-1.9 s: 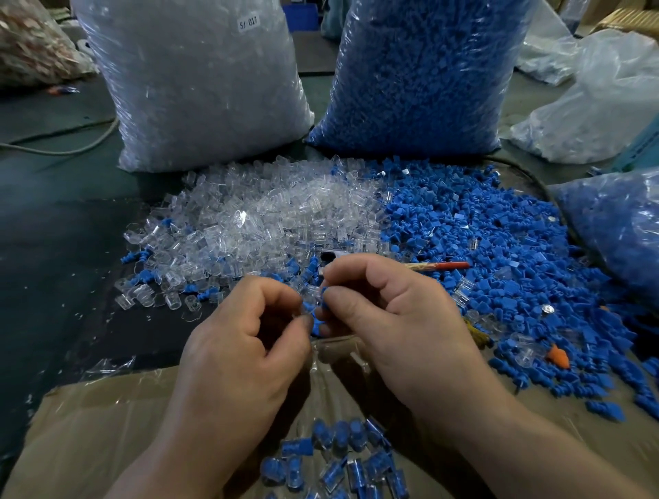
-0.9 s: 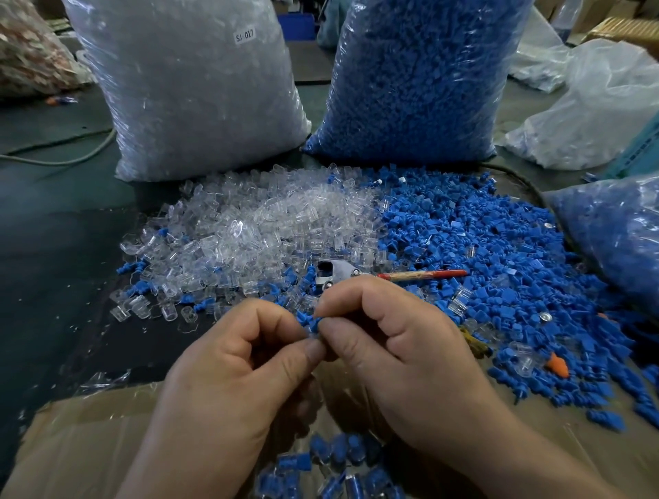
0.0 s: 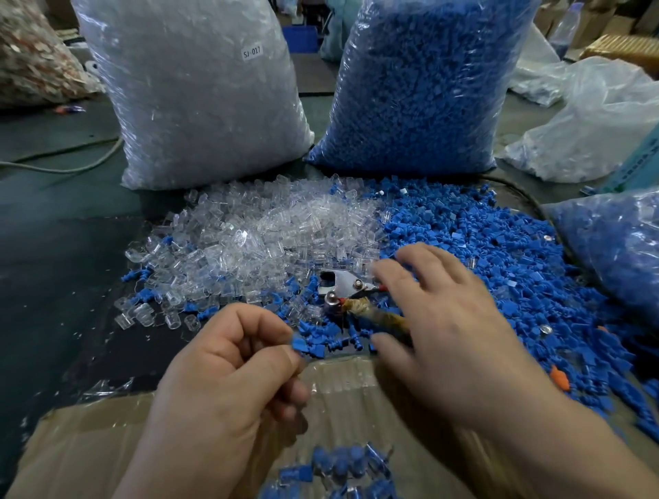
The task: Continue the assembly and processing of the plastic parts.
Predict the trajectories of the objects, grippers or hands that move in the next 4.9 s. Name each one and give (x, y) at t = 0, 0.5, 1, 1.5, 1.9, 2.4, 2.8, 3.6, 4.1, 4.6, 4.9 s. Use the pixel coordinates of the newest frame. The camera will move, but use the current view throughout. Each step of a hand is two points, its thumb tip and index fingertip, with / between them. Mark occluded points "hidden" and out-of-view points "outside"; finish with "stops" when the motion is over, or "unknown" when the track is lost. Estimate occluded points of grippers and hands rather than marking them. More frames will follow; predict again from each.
pliers with red and yellow handles: (369, 302) (370, 306) (353, 307) (348, 333) (349, 334) (360, 311) (374, 297) stops
small blue plastic insert: (299, 343) (289, 332) (278, 321) (276, 319) (275, 319) (302, 338) (316, 345) (312, 386) (304, 437) stops
clear plastic cap: hidden hidden hidden hidden hidden hidden hidden (303, 389) (303, 445) stops
left hand: (291, 356)/(295, 352) (279, 344)/(284, 341) (271, 330)/(275, 321) (273, 339)/(280, 325) (283, 333)/(278, 325) (289, 346)/(300, 335) (310, 345)/(313, 333) (309, 398)/(308, 375) (301, 357)/(281, 293) (313, 356)/(305, 317) (300, 349)/(292, 329)
right hand: (359, 331)/(362, 255) (377, 329)/(377, 280) (355, 348)/(360, 291) (371, 373)/(342, 299) (369, 374)/(347, 312) (360, 341)/(362, 273) (317, 345)/(333, 348) (336, 358)/(376, 391) (294, 358)/(328, 310) (307, 343)/(334, 335) (312, 334)/(328, 328)

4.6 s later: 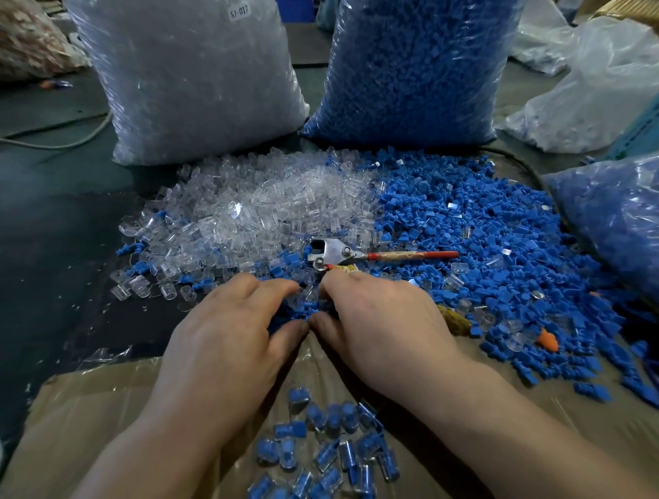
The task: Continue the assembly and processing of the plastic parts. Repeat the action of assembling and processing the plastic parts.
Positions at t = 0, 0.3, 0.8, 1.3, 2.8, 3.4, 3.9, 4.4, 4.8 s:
pliers with red and yellow handles: (366, 260) (366, 260) (366, 260) (366, 260) (366, 260) (356, 269) (362, 246) (336, 294) (337, 295)
small blue plastic insert: hidden hidden (319, 301) (339, 272) (302, 304) (291, 305) (281, 293) (263, 283) (266, 283)
clear plastic cap: hidden hidden (283, 299) (278, 292) (296, 308) hidden hidden hidden hidden
left hand: (306, 323)/(298, 287) (293, 316)/(286, 297) (302, 307)/(289, 294) (289, 301)/(269, 286) (297, 325)/(303, 298) (287, 316)/(288, 299) (273, 309)/(278, 283) (267, 297)/(271, 274) (263, 302)/(271, 275)
right hand: (300, 310)/(326, 302) (305, 301)/(321, 295) (307, 303)/(328, 293) (335, 285)/(327, 266) (301, 306)/(309, 308) (356, 298)/(366, 237) (379, 282)/(377, 247) (356, 329)/(336, 263) (346, 329)/(335, 278)

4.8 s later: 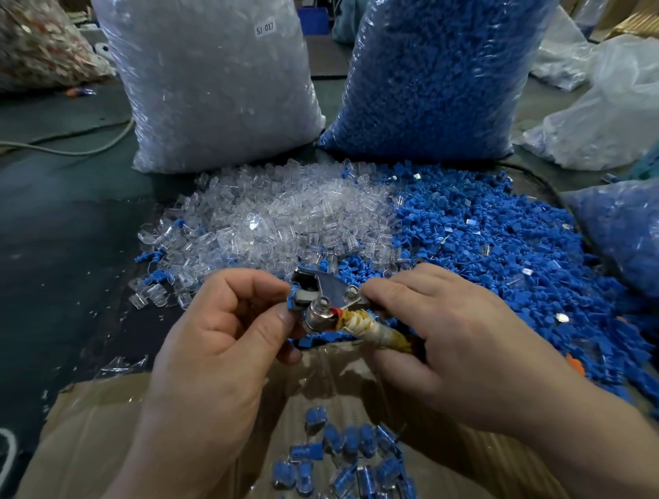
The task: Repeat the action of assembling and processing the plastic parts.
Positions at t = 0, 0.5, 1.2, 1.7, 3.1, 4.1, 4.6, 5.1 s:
pliers with red and yellow handles: (360, 314) (370, 312) (396, 277) stops
small blue plastic insert: (291, 300) (295, 304) (331, 321) (336, 320) hidden hidden hidden hidden
small blue plastic insert: hidden hidden hidden hidden hidden (373, 297) (335, 322) (329, 337)
clear plastic cap: hidden hidden hidden hidden hidden (276, 300) (316, 324) hidden
left hand: (288, 319)/(297, 293) (291, 309)/(291, 297) (332, 333)/(338, 313) (339, 325)/(331, 328) (286, 313)/(234, 281) (293, 310)/(268, 273) (334, 351)/(312, 301) (353, 366)/(331, 325)
right hand: (370, 350)/(356, 295) (375, 343)/(368, 292) (337, 322)/(348, 333) (330, 333)/(348, 364) (357, 325)/(378, 301) (374, 298)/(376, 301) (344, 326)/(339, 322) (342, 337)/(318, 321)

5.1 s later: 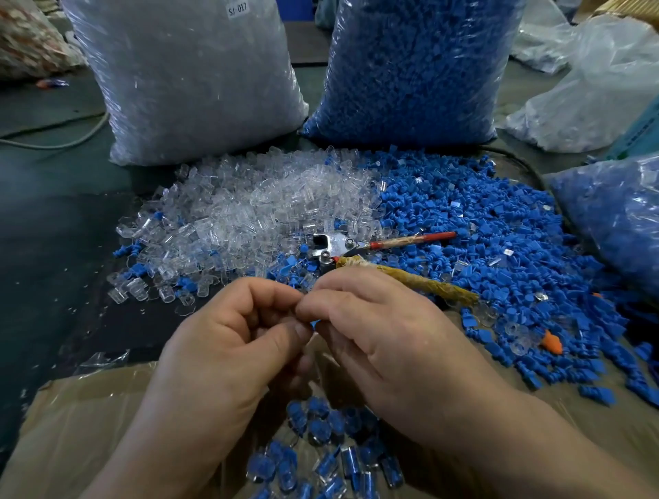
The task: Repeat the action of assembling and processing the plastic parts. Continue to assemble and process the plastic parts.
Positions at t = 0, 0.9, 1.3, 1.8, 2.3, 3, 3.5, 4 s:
pliers with red and yellow handles: (371, 256) (364, 269) (342, 287) (339, 298) (342, 301) (355, 278) (364, 271) (364, 271)
small blue plastic insert: (309, 323) (282, 301) (265, 288) (261, 287) (266, 288) (288, 311) (308, 311) (333, 341)
left hand: (333, 351)/(311, 311) (281, 313)/(285, 294) (260, 300)/(266, 283) (260, 306)/(264, 275) (261, 309)/(266, 276) (283, 318)/(288, 296) (294, 286)/(304, 292) (338, 365)/(325, 338)
right hand: (322, 322)/(298, 307) (367, 293)/(368, 243) (369, 318)/(355, 261) (364, 330)/(342, 274) (357, 339)/(333, 276) (352, 305)/(357, 249) (317, 312)/(332, 324) (344, 341)/(359, 374)

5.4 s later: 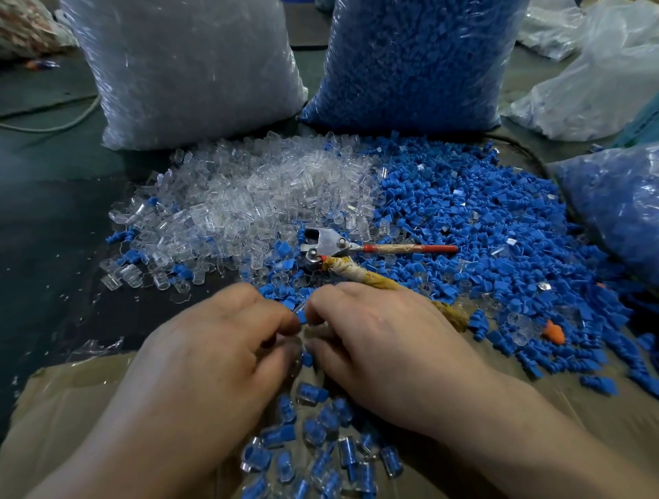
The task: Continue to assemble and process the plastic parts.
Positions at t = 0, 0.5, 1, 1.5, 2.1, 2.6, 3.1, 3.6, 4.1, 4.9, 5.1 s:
pliers with red and yellow handles: (366, 261) (366, 261) (366, 261) (366, 261) (366, 261) (366, 261) (366, 261) (359, 256) (336, 278) (350, 274) (356, 263)
small blue plastic insert: hidden hidden hidden (330, 265) (306, 291) (305, 293) (295, 300) (273, 283) (256, 267) (253, 277) (291, 302)
clear plastic cap: hidden hidden hidden (278, 281) (289, 288) (296, 295) hidden hidden hidden hidden hidden
left hand: (298, 341)/(303, 323) (291, 318)/(286, 282) (307, 316)/(304, 306) (281, 294)/(289, 265) (316, 299)/(305, 275) (317, 315)/(319, 278) (293, 314)/(293, 297) (272, 306)/(277, 281) (252, 290)/(253, 265) (248, 288)/(248, 276) (286, 308)/(290, 286)
right hand: (298, 335)/(310, 328) (309, 317)/(323, 290) (316, 301)/(310, 298) (324, 263)/(313, 268) (314, 292)/(290, 281) (309, 293)/(304, 289) (340, 293)/(329, 224) (367, 283)/(369, 234) (367, 313)/(336, 250) (348, 301)/(356, 254) (341, 295)/(359, 235)

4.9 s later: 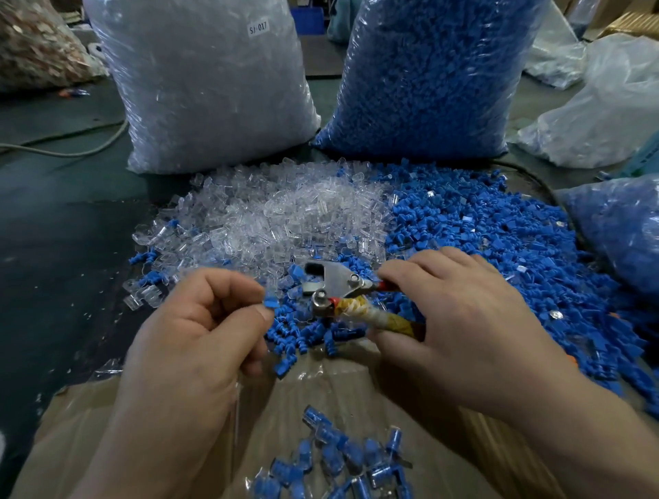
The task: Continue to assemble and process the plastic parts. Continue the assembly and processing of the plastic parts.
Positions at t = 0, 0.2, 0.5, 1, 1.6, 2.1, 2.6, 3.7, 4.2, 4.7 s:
pliers with red and yellow handles: (366, 302) (370, 290) (380, 285) stops
small blue plastic insert: (271, 302) (307, 328) (316, 324) (323, 325) hidden hidden hidden hidden hidden hidden
clear plastic cap: hidden hidden hidden hidden hidden hidden hidden (273, 302) (290, 337) (299, 311)
left hand: (265, 313)/(267, 302) (301, 333)/(306, 313) (308, 327)/(313, 316) (306, 316)/(312, 346) (320, 397)/(314, 381) (315, 373)/(294, 331) (317, 344)/(318, 314) (285, 306)/(287, 284) (297, 344)/(294, 324) (295, 326)/(300, 307)
right hand: (363, 328)/(369, 281) (354, 321)/(371, 261) (326, 329)/(337, 319) (331, 346)/(338, 351) (317, 361)/(335, 322) (325, 343)/(345, 344) (343, 346)/(354, 350) (373, 314)/(346, 319) (336, 316)/(320, 324) (376, 270)/(362, 288)

